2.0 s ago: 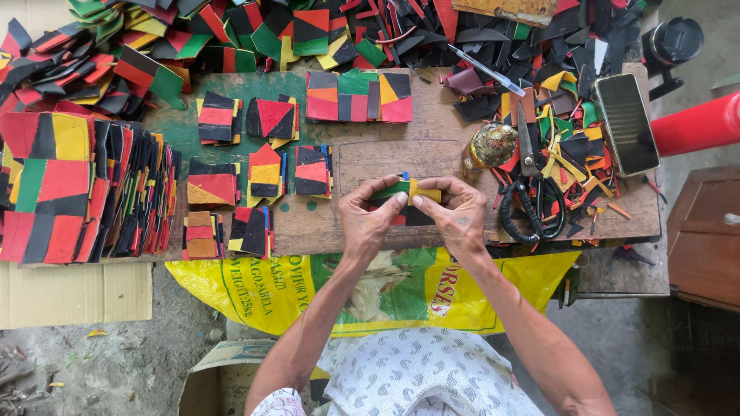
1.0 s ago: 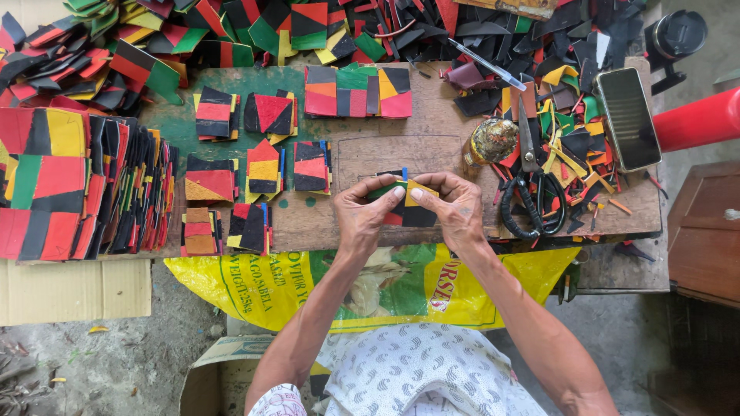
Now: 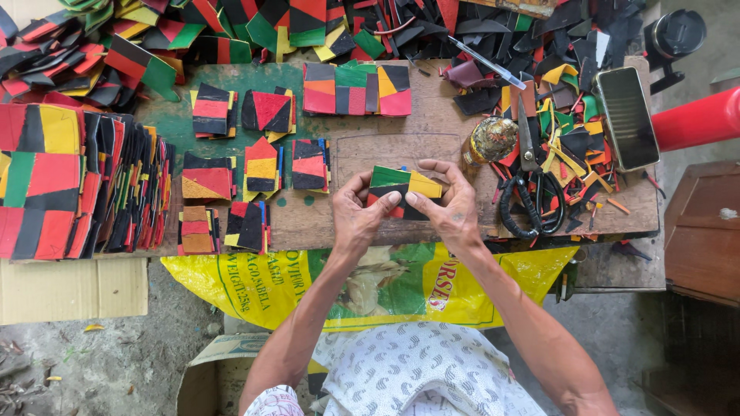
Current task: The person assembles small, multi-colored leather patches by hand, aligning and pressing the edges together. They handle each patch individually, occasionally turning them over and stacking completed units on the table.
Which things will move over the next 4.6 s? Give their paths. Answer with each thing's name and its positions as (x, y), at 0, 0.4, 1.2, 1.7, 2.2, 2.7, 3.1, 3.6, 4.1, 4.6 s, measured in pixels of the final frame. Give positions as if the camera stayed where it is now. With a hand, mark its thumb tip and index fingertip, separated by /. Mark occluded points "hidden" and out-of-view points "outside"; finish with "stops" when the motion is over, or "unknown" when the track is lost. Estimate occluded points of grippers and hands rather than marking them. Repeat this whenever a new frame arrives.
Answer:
green, yellow, red and black leather patch: (406, 193) (410, 185) (410, 185) (404, 191) (421, 176) (457, 171) (460, 174) (450, 178) stops
thin red and blue leather strip: (405, 173) (405, 173) (405, 173) (405, 173) (405, 173) (405, 173) (401, 180) (389, 182) (390, 182) (376, 172)
left hand: (398, 194)/(388, 176) (396, 203)/(390, 178) (396, 202)/(393, 187) (401, 203)/(391, 181) (407, 178)/(390, 148) (414, 192)/(399, 174) (406, 184)/(399, 183) (384, 186)/(392, 176) (386, 183)/(391, 173) (371, 178)/(368, 163)
right hand: (408, 197)/(422, 165) (413, 197)/(423, 165) (416, 199)/(419, 170) (408, 206)/(418, 168) (422, 182)/(424, 165) (444, 189)/(459, 168) (448, 191)/(461, 170) (442, 194)/(452, 177) (435, 195)/(445, 173) (435, 197)/(449, 173)

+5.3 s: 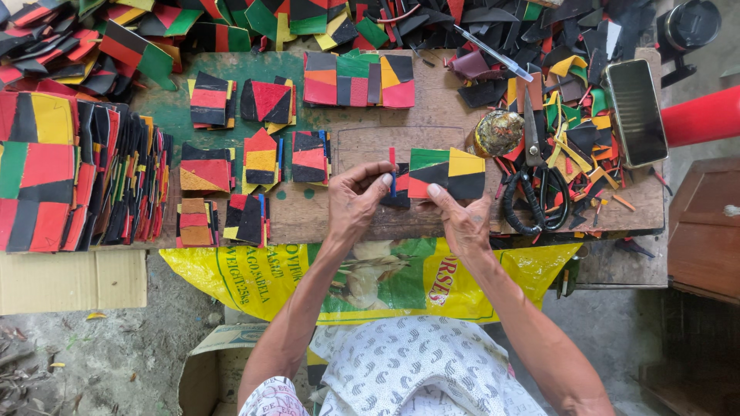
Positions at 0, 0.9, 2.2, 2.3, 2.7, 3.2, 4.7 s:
green, yellow, red and black leather patch: (446, 174) (445, 176) (444, 180) (445, 180) (446, 181) (442, 182) (428, 204)
thin red and blue leather strip: (393, 172) (404, 181) (402, 181) (401, 181) (401, 182) (400, 182) (398, 194)
left hand: (389, 178)/(389, 163) (400, 196)/(402, 171) (401, 193)/(397, 168) (401, 193)/(397, 166) (401, 194)/(397, 166) (401, 194)/(398, 168) (395, 201)/(398, 175)
right hand: (434, 188)/(439, 168) (426, 193)/(433, 174) (420, 199)/(431, 178) (420, 199)/(433, 175) (419, 200)/(431, 180) (418, 200)/(427, 186) (413, 201)/(407, 160)

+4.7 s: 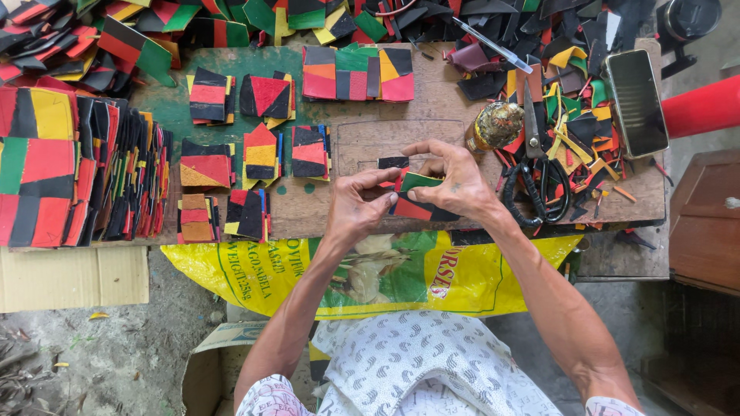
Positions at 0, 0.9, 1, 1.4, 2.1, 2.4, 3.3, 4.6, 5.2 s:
green, yellow, red and black leather patch: (428, 199) (427, 204) (427, 204) (427, 204) (428, 206) (430, 206) (426, 210) (445, 174) (480, 165)
thin red and blue leather strip: (398, 188) (399, 194) (399, 195) (401, 196) (401, 198) (402, 198) (399, 203) (403, 178) (432, 164)
left hand: (395, 196)/(398, 170) (398, 194)/(400, 175) (398, 194)/(400, 175) (400, 195)/(398, 171) (397, 188)/(391, 170) (400, 188)/(394, 171) (399, 186)/(393, 173) (399, 177)/(381, 165) (392, 166)/(382, 143)
right hand: (413, 196)/(406, 155) (411, 197)/(410, 155) (412, 196)/(411, 157) (413, 199)/(411, 162) (412, 198)/(412, 166) (415, 195)/(417, 171) (409, 196)/(410, 171) (421, 190)/(423, 179) (445, 174)/(455, 164)

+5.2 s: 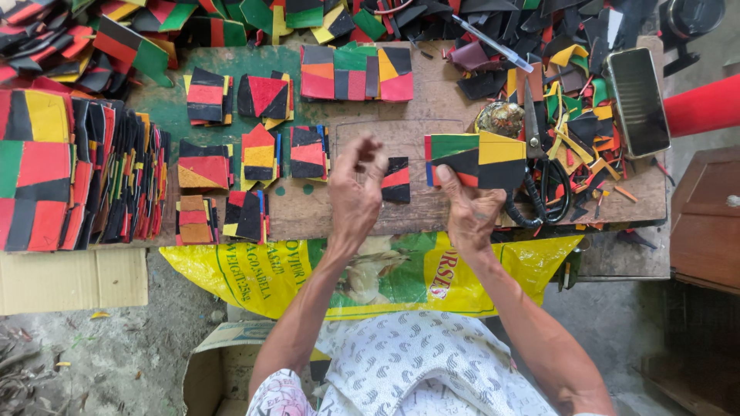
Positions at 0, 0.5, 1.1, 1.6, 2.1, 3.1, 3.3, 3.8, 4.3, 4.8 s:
green, yellow, red and black leather patch: (478, 162) (472, 161) (472, 157) (467, 157) (464, 159) (466, 157) (465, 157) (463, 159) stops
small black patch with red wedge: (394, 180) (395, 177) (397, 159) (400, 160) (398, 160) (400, 159) (399, 157) (397, 159) stops
left hand: (388, 163)/(378, 140) (389, 184)/(392, 165) (374, 190)/(394, 159) (388, 176)/(398, 156) (400, 179)/(400, 156) (402, 177)/(401, 153) (404, 178)/(400, 154) (409, 174)/(399, 156) stops
right hand: (442, 171)/(452, 161) (444, 174)/(450, 167) (441, 173)/(447, 165) (439, 174)/(444, 162) (437, 176)/(442, 161) (436, 174)/(442, 159) (433, 175)/(441, 159) (427, 180)/(435, 160) (423, 181)/(433, 164) (421, 181)/(429, 168)

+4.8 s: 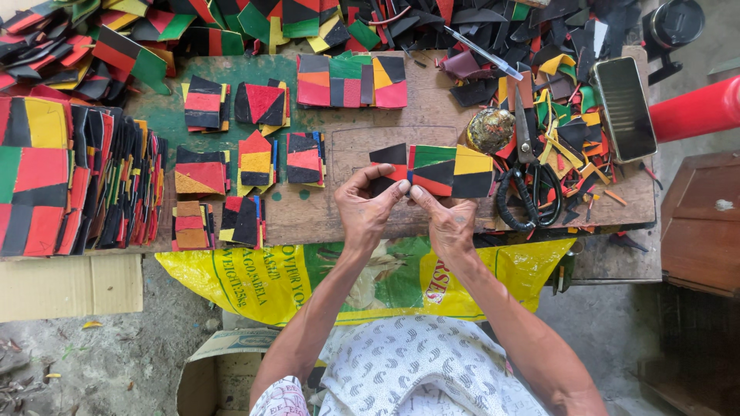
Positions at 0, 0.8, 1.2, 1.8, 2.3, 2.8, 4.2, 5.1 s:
green, yellow, red and black leather patch: (453, 172) (446, 189) (446, 195) (448, 201) (449, 201) (448, 204) (439, 205) (431, 206)
thin red and blue leather strip: (410, 171) (421, 182) (420, 187) (418, 193) (419, 194) (418, 196) (414, 200) (406, 191)
small black patch with red wedge: (388, 171) (399, 178) (400, 181) (400, 187) (399, 190) (400, 190) (396, 193) (390, 181)
left hand: (403, 184)/(392, 170) (414, 194)/(405, 159) (411, 190)/(406, 162) (413, 190)/(404, 163) (411, 183)/(402, 163) (412, 185)/(404, 166) (409, 182)/(400, 169) (399, 190)/(390, 171)
right hand: (416, 190)/(424, 178) (433, 180)/(439, 124) (427, 188)/(429, 130) (425, 192)/(429, 137) (428, 190)/(431, 141) (427, 190)/(431, 148) (423, 186)/(426, 151) (422, 185)/(417, 161)

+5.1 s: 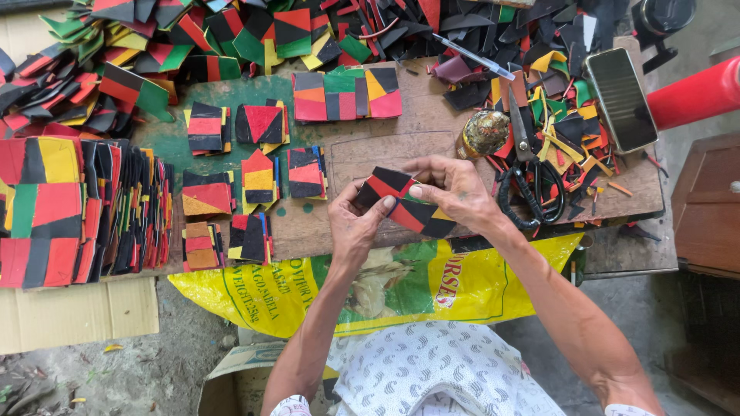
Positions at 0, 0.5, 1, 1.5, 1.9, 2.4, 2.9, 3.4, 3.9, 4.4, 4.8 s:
green, yellow, red and black leather patch: (424, 213) (413, 222) (401, 233) (386, 236) (380, 243) (350, 159) (405, 179) (419, 167) (418, 170) (413, 166) (294, 154)
thin red and blue leather strip: (399, 199) hidden hidden hidden hidden (314, 187) (364, 195) (376, 186) (377, 187) (376, 189) (273, 200)
small black patch with red wedge: (383, 191) (381, 193) (375, 194) (358, 201) (347, 214) (295, 199) (342, 205) (355, 197) (358, 197) (356, 199) (260, 214)
left hand: (391, 199)/(383, 181) (393, 202)/(378, 182) (381, 208)/(365, 183) (367, 216)/(348, 200) (349, 238)/(337, 210) (312, 203)/(299, 190) (353, 196)/(337, 178) (362, 184)/(349, 165) (351, 166)/(353, 150) (365, 172)/(361, 146) (254, 178)/(239, 159)
right hand: (414, 193)/(408, 170) (400, 200)/(403, 201) (391, 209)/(388, 192) (373, 218)/(375, 212) (364, 225)/(364, 218) (379, 231)/(350, 194) (374, 205)/(381, 184) (387, 196)/(397, 171) (395, 190)/(404, 166) (381, 195)/(393, 169) (372, 203)/(369, 163)

